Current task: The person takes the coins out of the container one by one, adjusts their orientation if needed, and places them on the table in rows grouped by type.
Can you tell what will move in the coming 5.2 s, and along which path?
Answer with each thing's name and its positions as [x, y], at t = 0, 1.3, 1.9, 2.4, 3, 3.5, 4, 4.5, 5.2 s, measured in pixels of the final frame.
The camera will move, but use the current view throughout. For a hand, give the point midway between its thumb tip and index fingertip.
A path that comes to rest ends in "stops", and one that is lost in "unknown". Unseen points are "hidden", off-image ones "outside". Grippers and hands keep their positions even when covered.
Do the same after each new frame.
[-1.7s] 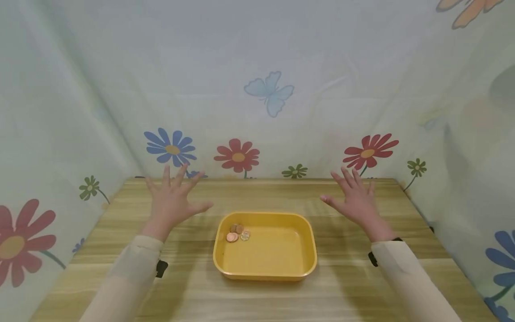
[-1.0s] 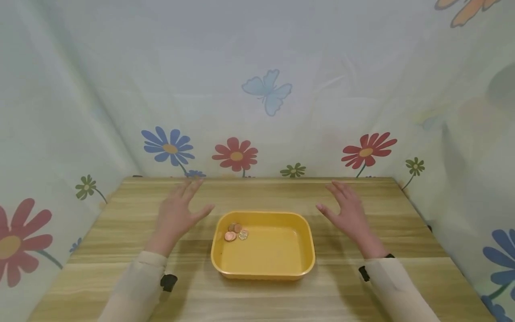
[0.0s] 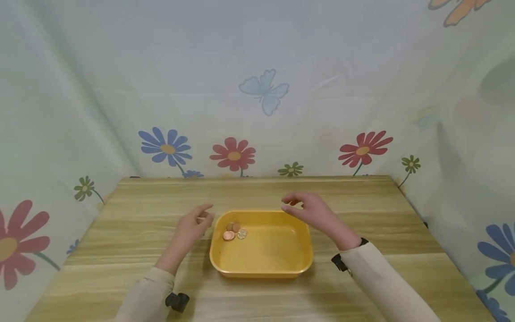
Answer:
silver coin: [241, 234] [241, 234] [241, 234] [240, 232] [240, 234] [237, 235] [237, 227] [261, 208] [304, 211]
left hand: [209, 208] [215, 219] stops
right hand: [277, 204] [242, 228] [240, 229] [237, 230] [238, 232] [235, 230] [236, 222] [259, 204] [300, 208]

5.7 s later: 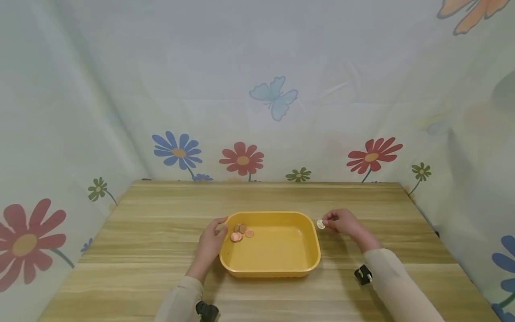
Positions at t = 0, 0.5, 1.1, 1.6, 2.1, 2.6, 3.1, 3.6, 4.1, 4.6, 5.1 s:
right hand: [317, 221] [319, 228] [319, 229] [318, 228] [318, 225] [310, 197] [280, 201] [260, 210] [252, 222] [252, 228] [246, 233]

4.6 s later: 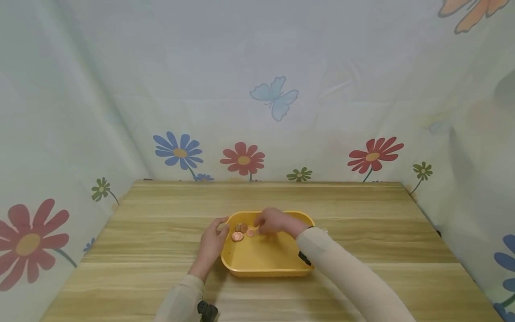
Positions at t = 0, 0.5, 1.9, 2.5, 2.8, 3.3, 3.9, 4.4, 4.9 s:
copper coin: [250, 233] [250, 233] [251, 236] [255, 225] [265, 223] [288, 227] [313, 235] [325, 242] [328, 249]
right hand: [253, 227] [247, 232] [250, 231] [253, 221] [263, 219] [286, 222] [307, 230] [321, 237] [324, 245]

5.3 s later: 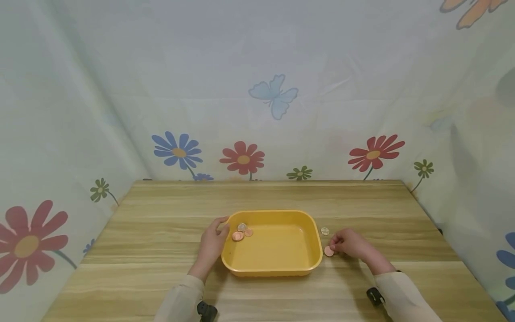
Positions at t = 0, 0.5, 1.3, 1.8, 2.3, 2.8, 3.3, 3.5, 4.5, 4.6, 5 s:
right hand: [325, 246] [325, 247] [325, 247] [325, 245] [324, 225] [307, 208] [277, 208] [266, 211] [250, 231] [249, 231] [246, 235]

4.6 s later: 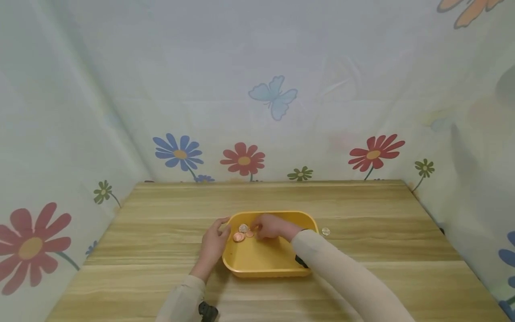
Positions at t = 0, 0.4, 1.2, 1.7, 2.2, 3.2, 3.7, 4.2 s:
copper coin: [250, 234] [249, 236] [252, 241] [254, 232] [272, 225] [326, 240] [344, 247] [347, 252]
right hand: [250, 232] [246, 236] [248, 239] [250, 228] [269, 221] [320, 236] [339, 243] [344, 247]

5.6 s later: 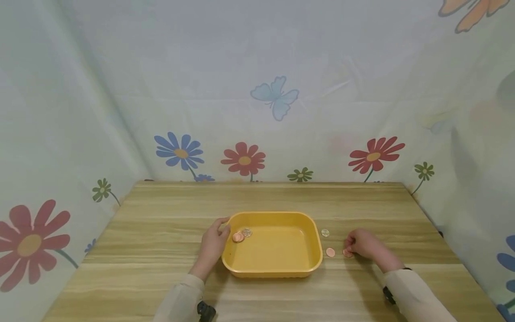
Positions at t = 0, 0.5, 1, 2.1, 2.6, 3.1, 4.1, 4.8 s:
right hand: [341, 247] [341, 243] [328, 224] [265, 213] [248, 223] [243, 229] [246, 235] [250, 227]

